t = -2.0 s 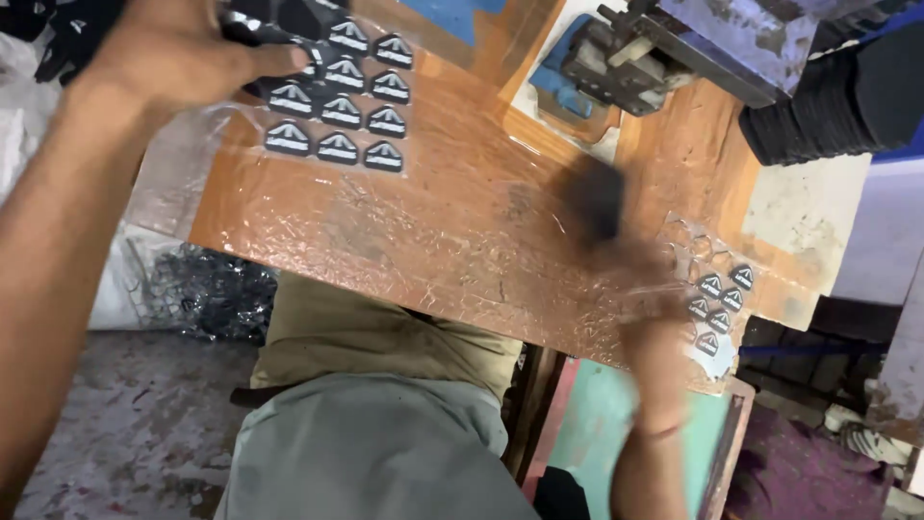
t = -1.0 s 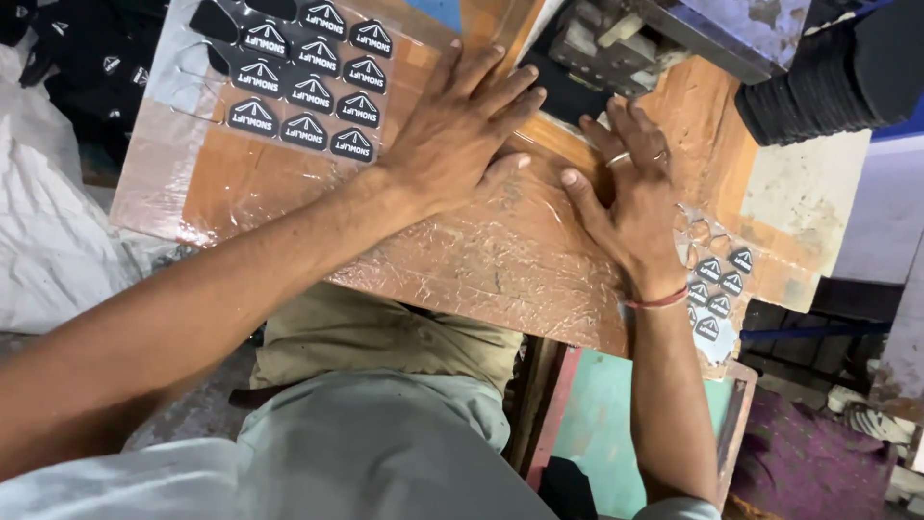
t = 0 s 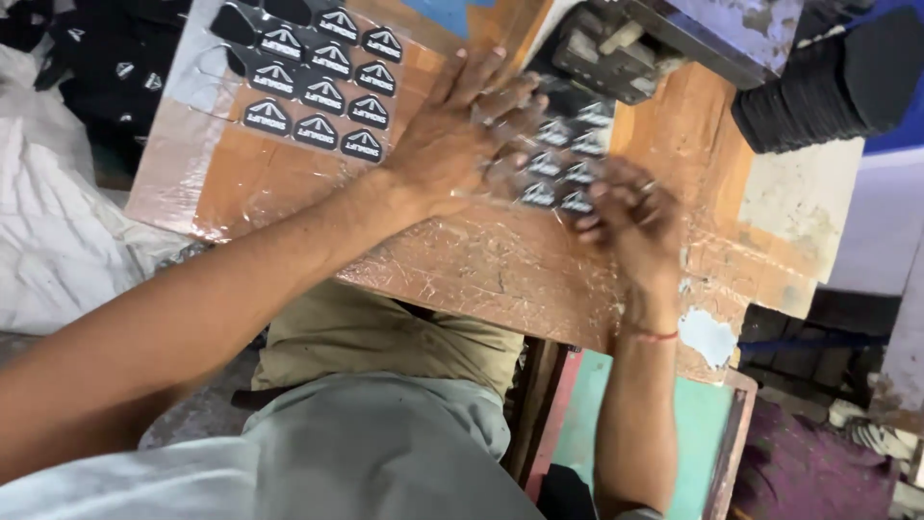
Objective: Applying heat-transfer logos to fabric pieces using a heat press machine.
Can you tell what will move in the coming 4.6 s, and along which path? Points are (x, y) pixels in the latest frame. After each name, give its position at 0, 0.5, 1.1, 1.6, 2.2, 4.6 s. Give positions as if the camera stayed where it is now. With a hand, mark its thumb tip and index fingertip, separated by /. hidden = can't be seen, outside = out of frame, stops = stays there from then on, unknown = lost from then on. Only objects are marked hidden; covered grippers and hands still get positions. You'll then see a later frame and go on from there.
clear sheet of logo transfers: (294, 72) (294, 72) (294, 72) (302, 84) (508, 196) (685, 264)
clear sheet of logo transfers: (546, 144) (558, 112) (554, 117) (559, 116) (559, 116) (285, 99)
black fabric piece: (266, 38) (266, 38) (266, 38) (281, 57) (486, 183) hidden
left hand: (515, 158)/(537, 97) (516, 147)/(531, 93) (518, 152)/(533, 95) (314, 60)/(290, 21) (527, 134)/(525, 122) (444, 93)/(426, 60)
right hand: (600, 180)/(600, 161) (613, 141)/(624, 121) (611, 143)/(623, 121) (644, 245)/(648, 221) (569, 195)/(577, 193) (525, 271)/(567, 203)

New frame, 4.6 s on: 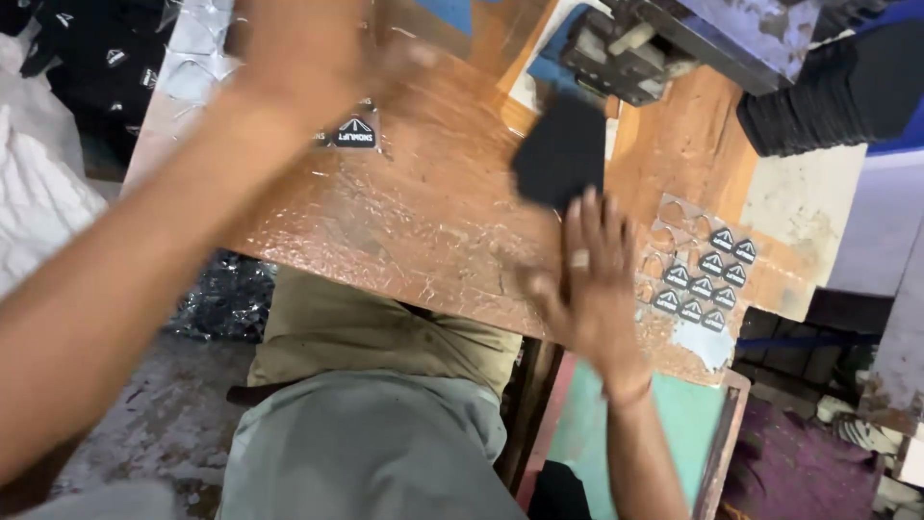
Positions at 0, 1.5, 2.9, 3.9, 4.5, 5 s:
clear sheet of logo transfers: (696, 266) (715, 285) (612, 92) (627, 104) stops
clear sheet of logo transfers: (296, 84) (282, 47) (282, 47) (301, 98) (463, 237) (665, 249)
black fabric piece: (582, 97) (582, 97) (582, 97) (269, 42) (510, 148) (366, 77)
black fabric piece: (560, 150) (583, 83) (583, 81) (573, 80) stops
left hand: (459, 84)/(440, 48) (536, 152)/(548, 86) (527, 130)/(544, 71) (324, 100)/(304, 31) (530, 118)/(506, 110) (356, 60)/(346, 20)
right hand: (534, 268)/(579, 200) (732, 320)/(748, 329) (649, 117)/(664, 93) (626, 271)/(645, 235) (483, 274)/(476, 266) (725, 269)/(739, 249)

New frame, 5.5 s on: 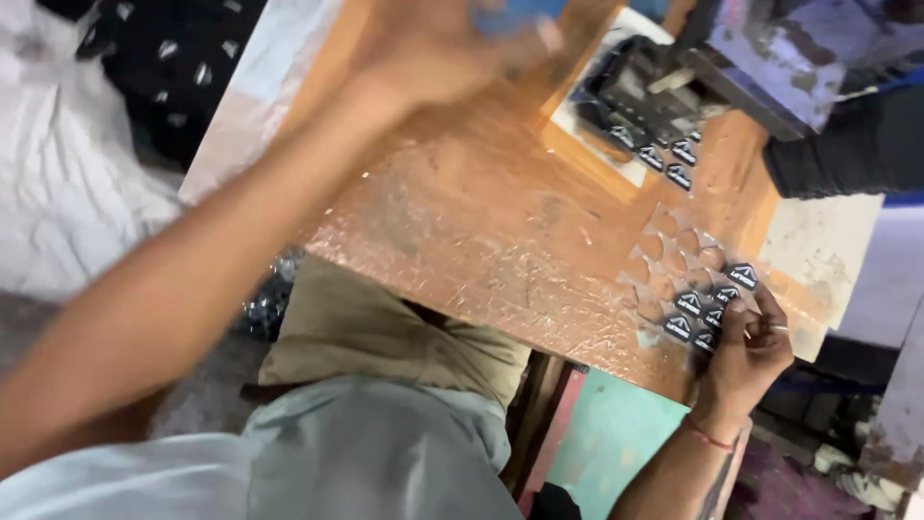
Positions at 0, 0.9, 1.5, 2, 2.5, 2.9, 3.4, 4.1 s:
clear sheet of logo transfers: (653, 142) (398, 66) (350, 40) stops
clear sheet of logo transfers: (690, 283) (723, 303) (723, 303) (723, 303) (726, 316) (718, 249) (614, 122) (606, 119)
black fabric piece: (609, 107) (370, 29) (322, 13) stops
left hand: (518, 33)/(499, 10) (376, 60)/(364, 35) (564, 175)/(588, 101) (565, 174)/(580, 110) (562, 178)/(580, 115) (558, 182)/(581, 119) (563, 177)/(582, 116) (563, 174)/(579, 114)

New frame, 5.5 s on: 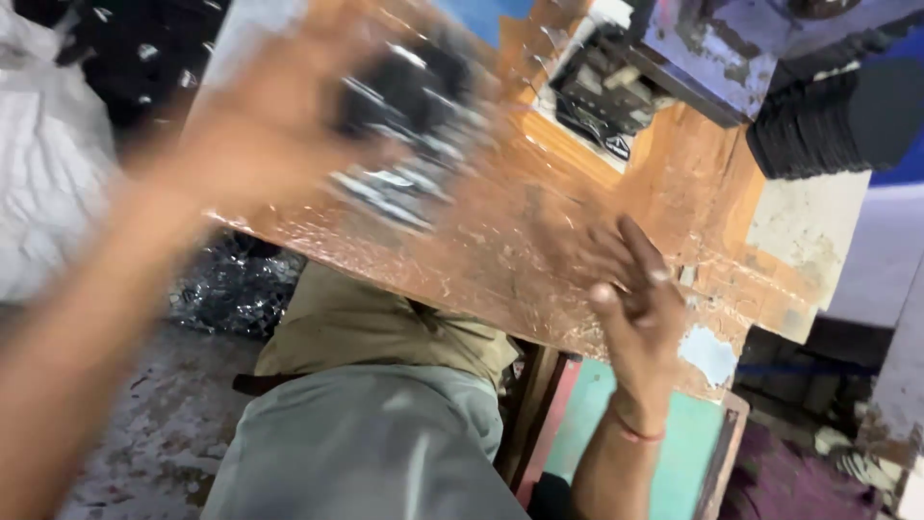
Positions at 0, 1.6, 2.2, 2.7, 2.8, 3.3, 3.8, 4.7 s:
clear sheet of logo transfers: (407, 133) (676, 240) (720, 280) (720, 280) (720, 280) (720, 280) (720, 280) (612, 114)
clear sheet of logo transfers: (592, 121) (592, 121) (566, 62) (331, 44) (325, 49) (313, 47) stops
black fabric piece: (583, 110) (583, 110) (565, 19) (314, 20) (313, 21) (312, 31) stops
black fabric piece: hidden hidden (907, 93) (602, 205) (564, 224) (603, 83) stops
right hand: (590, 266)/(617, 228) (721, 276)/(731, 266) (852, 159)/(908, 128) (681, 285)/(685, 253) (525, 334)/(572, 267) (579, 190)/(614, 126) (619, 242)/(674, 218) (653, 156)/(658, 128)

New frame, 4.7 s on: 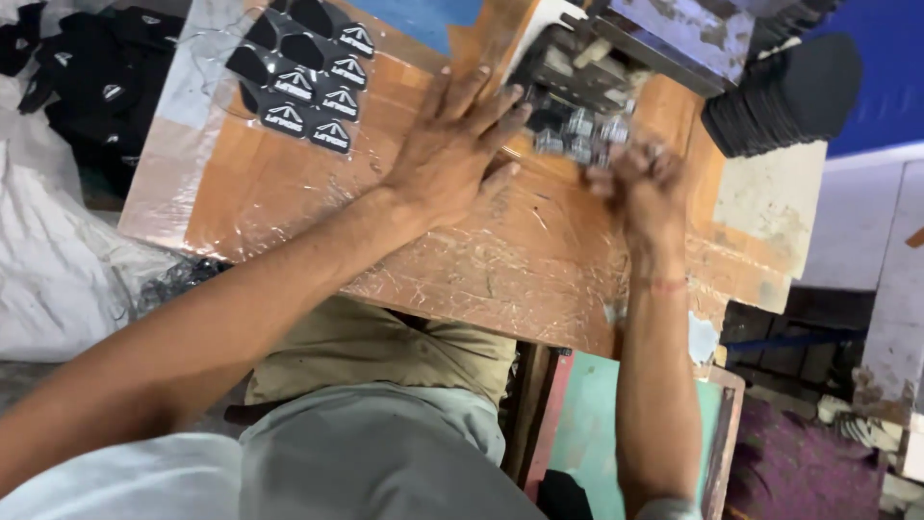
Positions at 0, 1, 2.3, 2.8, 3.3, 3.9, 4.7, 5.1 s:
clear sheet of logo transfers: (575, 121) (593, 102) (582, 110) (582, 110) (582, 110) (582, 110) (570, 91) (454, 108)
clear sheet of logo transfers: (292, 78) (292, 78) (292, 78) (425, 158) (485, 207) (656, 251) (675, 254) (674, 262)
black fabric piece: (289, 61) (289, 61) (289, 61) (400, 137) (480, 199) (449, 166) hidden hidden
black fabric piece: (557, 95) (547, 92) (535, 104) (535, 104) (535, 104) (535, 104) (553, 88) (419, 112)
right hand: (616, 158)/(619, 132) (626, 109)/(628, 101) (511, 265)/(513, 228) (530, 276)/(556, 220) (552, 184)/(548, 166) (682, 283)/(685, 276) (730, 278)/(747, 268) (813, 140)/(841, 119)

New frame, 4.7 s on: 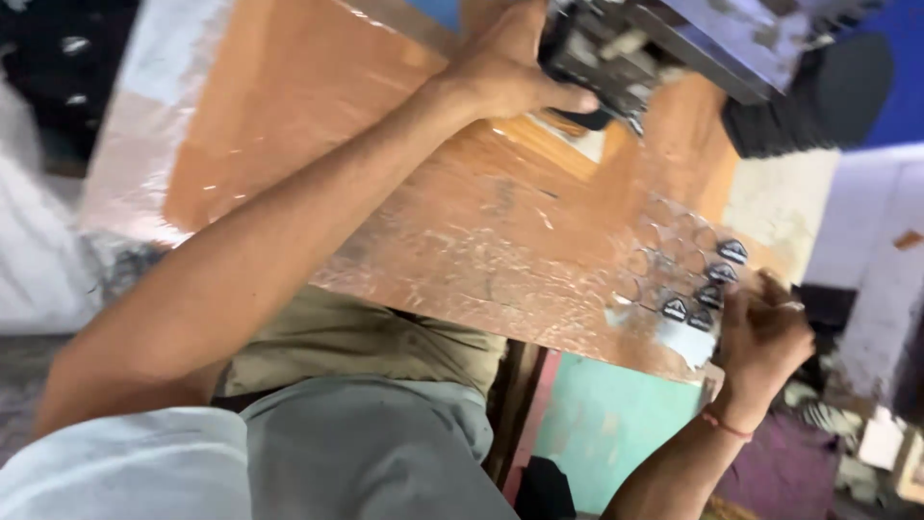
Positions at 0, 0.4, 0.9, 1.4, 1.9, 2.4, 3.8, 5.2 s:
clear sheet of logo transfers: (595, 90) (469, 101) (368, 70) (271, 40) (271, 40) (271, 40) (271, 40) (467, 148)
clear sheet of logo transfers: (684, 266) (687, 278) (687, 278) (687, 278) (681, 281) (581, 227) (562, 83) (565, 79)
black fabric piece: (575, 84) (431, 104) (332, 85) (227, 65) (227, 65) (227, 65) (227, 65) (424, 189)
black fabric piece: hidden (869, 102) (548, 176) (566, 98) (570, 100) (572, 95) (570, 89) (575, 101)
left hand: (587, 108)/(576, 27) (428, 132)/(424, 18) unknown
right hand: (734, 290)/(752, 281) (836, 155)/(868, 135) (523, 294)/(566, 230) (562, 180)/(585, 132) (699, 308)/(748, 315) (726, 280)/(727, 264) (620, 111)/(631, 98) (549, 239)/(593, 181)

